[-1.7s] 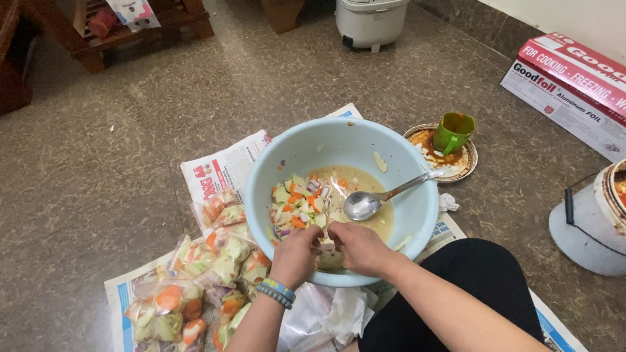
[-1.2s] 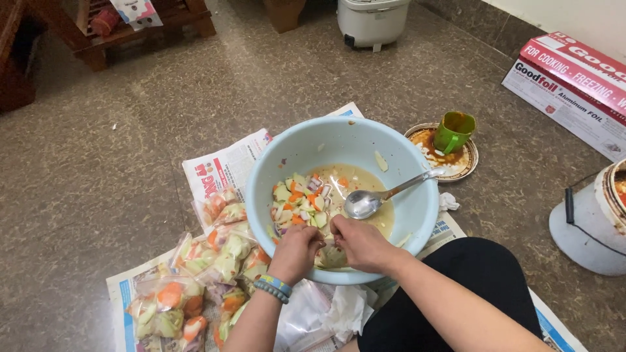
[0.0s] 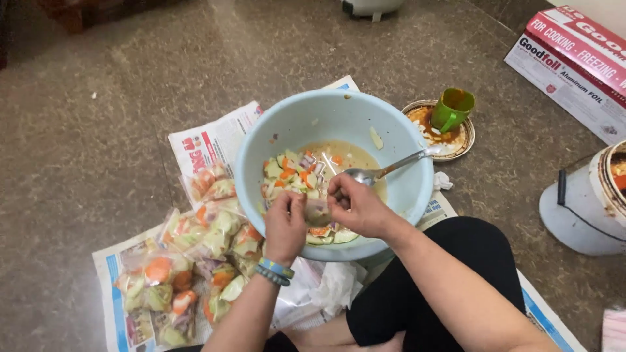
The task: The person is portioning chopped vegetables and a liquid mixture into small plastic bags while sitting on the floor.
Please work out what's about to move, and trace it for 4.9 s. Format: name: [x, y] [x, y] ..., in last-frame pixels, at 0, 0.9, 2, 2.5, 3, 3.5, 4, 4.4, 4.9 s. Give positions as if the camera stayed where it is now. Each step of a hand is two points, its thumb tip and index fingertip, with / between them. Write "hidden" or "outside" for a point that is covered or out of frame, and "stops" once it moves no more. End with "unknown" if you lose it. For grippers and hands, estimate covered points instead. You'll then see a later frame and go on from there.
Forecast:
small clear zip bag of vegetables: [317, 212] [308, 216] [208, 203] stops
small clear zip bag: hidden hidden hidden [268, 285] [286, 253] [290, 201] [292, 209] stops
left hand: [298, 196]/[305, 204] [296, 209]/[285, 213] [245, 230]/[232, 203] [258, 291]/[262, 272] [276, 259]/[272, 246] [297, 215]/[301, 216] stops
right hand: [331, 209]/[329, 196] [337, 200]/[337, 185] [291, 295]/[282, 269] [286, 298]/[281, 294] [301, 244]/[293, 234] [305, 225]/[299, 205] [303, 229]/[296, 210] [305, 225]/[299, 209] [305, 224]/[298, 210]

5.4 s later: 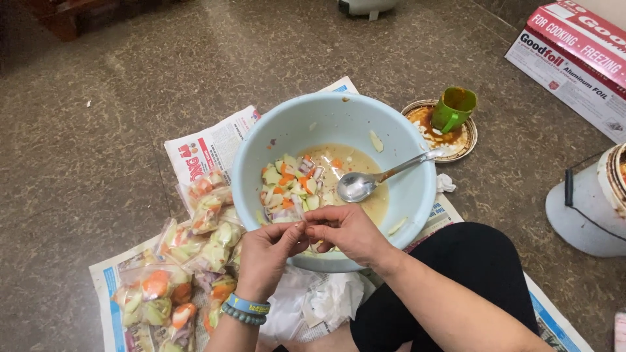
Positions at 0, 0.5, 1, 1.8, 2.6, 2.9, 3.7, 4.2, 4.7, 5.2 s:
small clear zip bag: [291, 215] [289, 218] [311, 225] [321, 211] [274, 206] [277, 203] [281, 207] [288, 212] [277, 209] [283, 210]
large metal spoon: [379, 177] [379, 177] [379, 177] [379, 177] [363, 171] [358, 146] [350, 158] [320, 174] [306, 196] [378, 191]
left hand: [300, 228]/[306, 229] [305, 234]/[310, 230] [315, 238]/[324, 248] [321, 229]/[313, 230] [272, 207]/[270, 206] [274, 209]/[270, 203] [279, 212]/[276, 210] [289, 219]/[285, 218] [276, 216]/[272, 216] [288, 224]/[283, 221]
right hand: [310, 231]/[302, 220] [316, 234]/[306, 221] [326, 220]/[318, 215] [339, 205]/[330, 191] [369, 153]/[366, 153] [364, 144]/[359, 145] [375, 136]/[369, 144] [328, 169]/[323, 177] [312, 204]/[302, 201] [376, 167]/[387, 177]

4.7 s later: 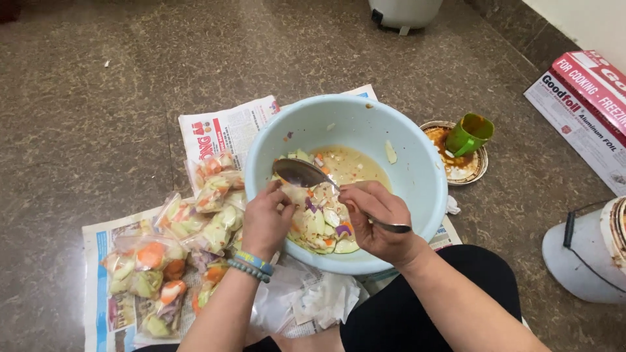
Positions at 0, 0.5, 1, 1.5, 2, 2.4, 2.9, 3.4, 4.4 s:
large metal spoon: [337, 191] [392, 201] [361, 184] [375, 167] [349, 193] [339, 197] [343, 193] [410, 178] [378, 167]
left hand: [294, 207]/[289, 206] [303, 217]/[299, 213] [291, 212]/[290, 208] [296, 213]/[295, 210] [294, 212]/[295, 211] [291, 209]/[290, 207] [294, 211]/[289, 209] [284, 198]/[278, 199] [289, 208]/[287, 205]
right hand: [349, 198]/[339, 194] [397, 176]/[404, 188] [382, 167]/[378, 173] [416, 148]/[404, 156] [359, 193]/[352, 193] [348, 205]/[342, 202] [359, 189]/[349, 195] [417, 162]/[421, 172] [420, 150]/[408, 157]

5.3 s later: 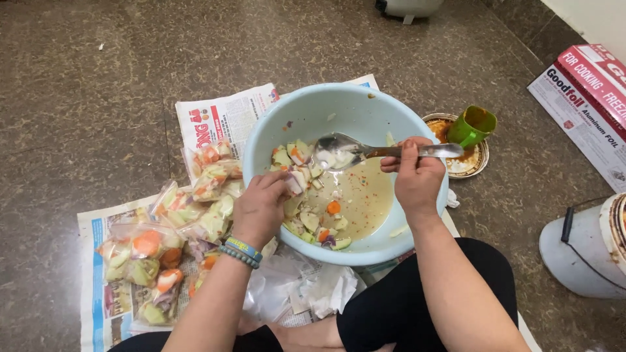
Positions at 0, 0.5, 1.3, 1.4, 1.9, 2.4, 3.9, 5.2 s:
small clear zip bag: [294, 191] [294, 188] [289, 190] [289, 190] [293, 188] [291, 191] [302, 203] [305, 196]
large metal spoon: [379, 152] [405, 142] [362, 157] [362, 150] [308, 162] [322, 201] [364, 246] [364, 246]
left hand: [288, 195]/[285, 198] [287, 197]/[286, 198] [282, 198]/[282, 197] [284, 199]/[284, 197] [290, 200]/[286, 199] [285, 201]/[284, 201] [298, 210]/[294, 211] [282, 184]/[287, 190]
right hand: [414, 145]/[402, 148] [409, 133]/[406, 137] [397, 124]/[392, 135] [401, 117]/[395, 128] [353, 153]/[350, 164] [348, 225]/[342, 218] [335, 177]/[339, 154] [321, 194]/[318, 195]

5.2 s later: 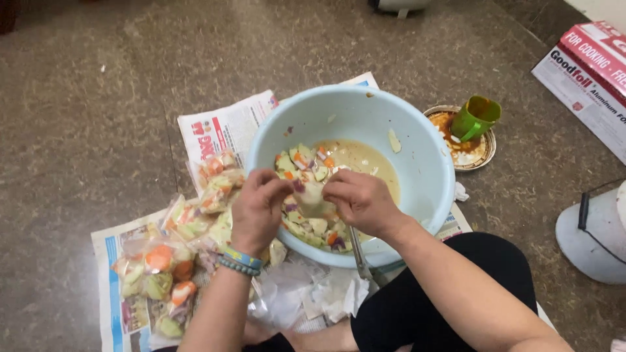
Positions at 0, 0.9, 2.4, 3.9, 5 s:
small clear zip bag: [311, 198] [307, 216] [312, 217] [319, 212] [331, 209]
left hand: [287, 188]/[293, 193] [293, 201]/[297, 208] [298, 211]/[300, 207] [300, 196]/[303, 204] [319, 200]/[314, 204]
right hand: [327, 196]/[324, 196] [325, 218]/[303, 203] [327, 216]/[321, 205] [336, 210]/[333, 203] [346, 201]/[348, 194]

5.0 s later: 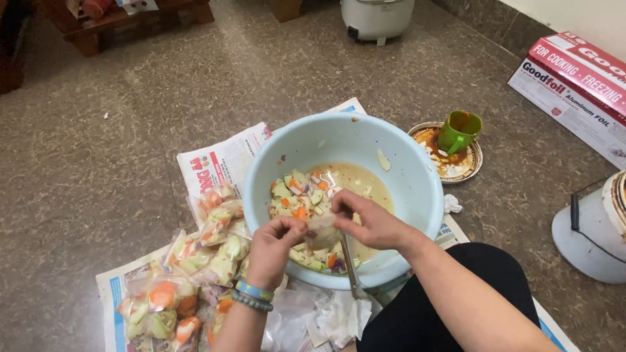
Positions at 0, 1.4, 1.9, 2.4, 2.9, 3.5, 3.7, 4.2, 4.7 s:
small clear zip bag: [322, 232] [310, 233] [311, 231] [217, 213] [230, 251] [235, 250] stops
crumpled white tissue: [341, 316] [341, 316] [341, 316] [341, 316] [341, 316] [336, 319] [329, 307] [328, 318] [330, 303]
left hand: [309, 224]/[305, 228] [287, 213]/[290, 227] [287, 213]/[290, 225] [171, 197]/[182, 211] [238, 253]/[212, 239] [334, 346]/[333, 308] [320, 313]/[323, 299] [329, 303]/[324, 316] [324, 310]/[323, 278]
right hand: [334, 222]/[335, 216] [335, 226]/[334, 221] [334, 222]/[334, 216] [347, 219]/[353, 211] outside [349, 321]/[342, 319] [342, 313]/[333, 307] [346, 320]/[338, 306] [344, 310]/[343, 299]

